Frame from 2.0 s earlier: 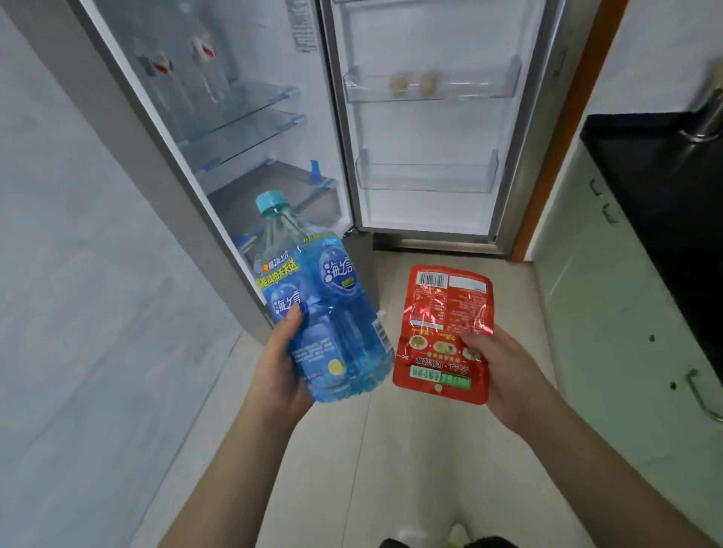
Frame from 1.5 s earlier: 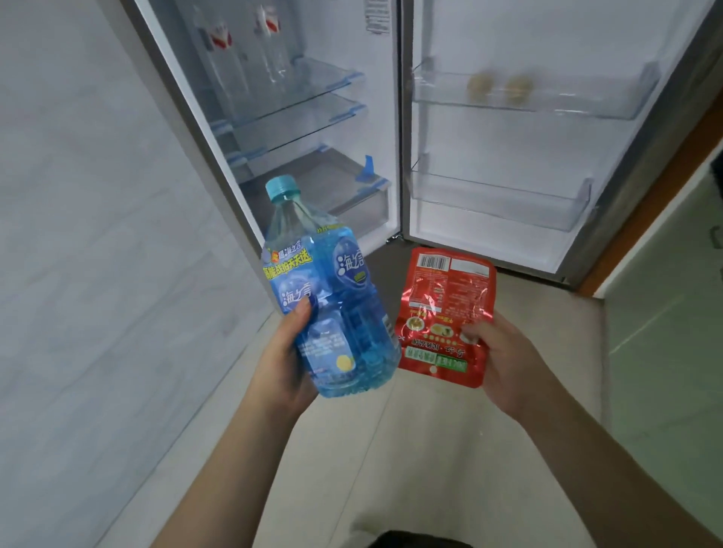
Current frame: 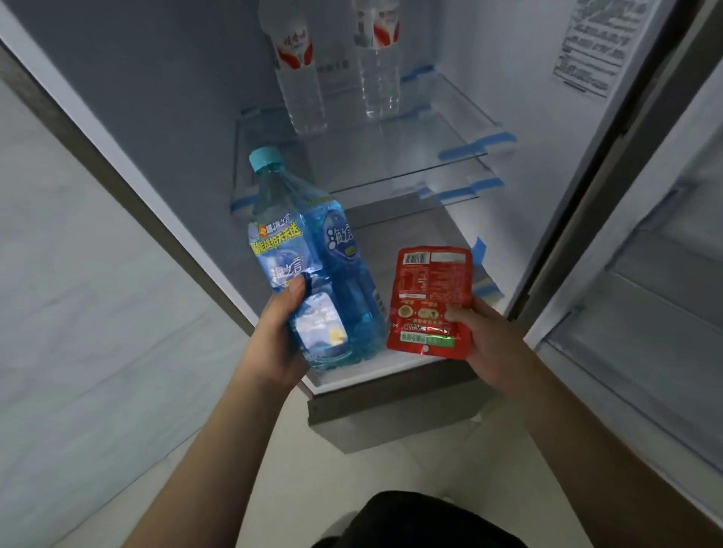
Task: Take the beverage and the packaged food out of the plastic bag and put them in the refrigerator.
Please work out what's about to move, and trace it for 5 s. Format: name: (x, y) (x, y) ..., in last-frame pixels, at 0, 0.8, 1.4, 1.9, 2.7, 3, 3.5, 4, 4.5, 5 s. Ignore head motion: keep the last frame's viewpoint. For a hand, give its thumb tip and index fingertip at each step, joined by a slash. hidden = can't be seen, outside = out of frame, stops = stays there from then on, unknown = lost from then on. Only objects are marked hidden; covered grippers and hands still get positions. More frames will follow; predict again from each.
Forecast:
blue beverage bottle: (315, 267) (300, 243) (300, 252) (314, 226) (364, 151) (366, 121) (353, 121) (358, 104) (358, 94) (358, 94)
red food packet: (432, 302) (381, 270) (369, 252) (358, 226) stops
left hand: (318, 282)/(342, 259) (269, 235)/(296, 225) (284, 224)/(304, 224) (301, 200)/(318, 202) (361, 148)/(345, 124) (363, 121)/(345, 94) (357, 123)/(338, 94) (348, 114)/(316, 86) (337, 116)/(306, 93) (348, 157)/(337, 131)
right hand: (442, 307)/(440, 292) (395, 280)/(396, 274) (385, 257)/(385, 257) (384, 221)/(378, 225) (370, 144)/(378, 100) (372, 126)/(374, 86) (365, 123)/(366, 81) (359, 109)/(366, 73) (374, 85)/(388, 64) (398, 144)/(413, 118)

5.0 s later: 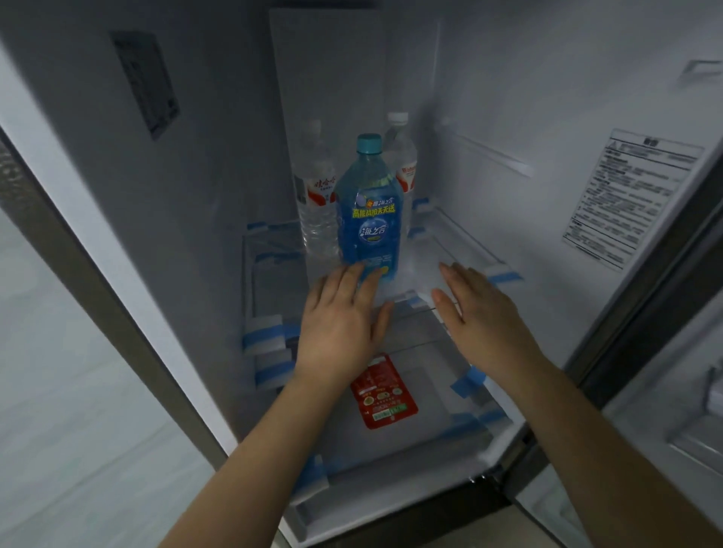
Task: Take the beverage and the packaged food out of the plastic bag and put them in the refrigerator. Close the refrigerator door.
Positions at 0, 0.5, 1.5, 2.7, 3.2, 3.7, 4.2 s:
refrigerator door: (672, 390) (672, 390) (672, 390) (672, 390) outside outside outside
left hand: (385, 301)/(370, 271) (451, 391)/(439, 353) outside outside outside outside outside
right hand: (436, 292)/(442, 263) (503, 424)/(509, 391) outside outside outside outside outside

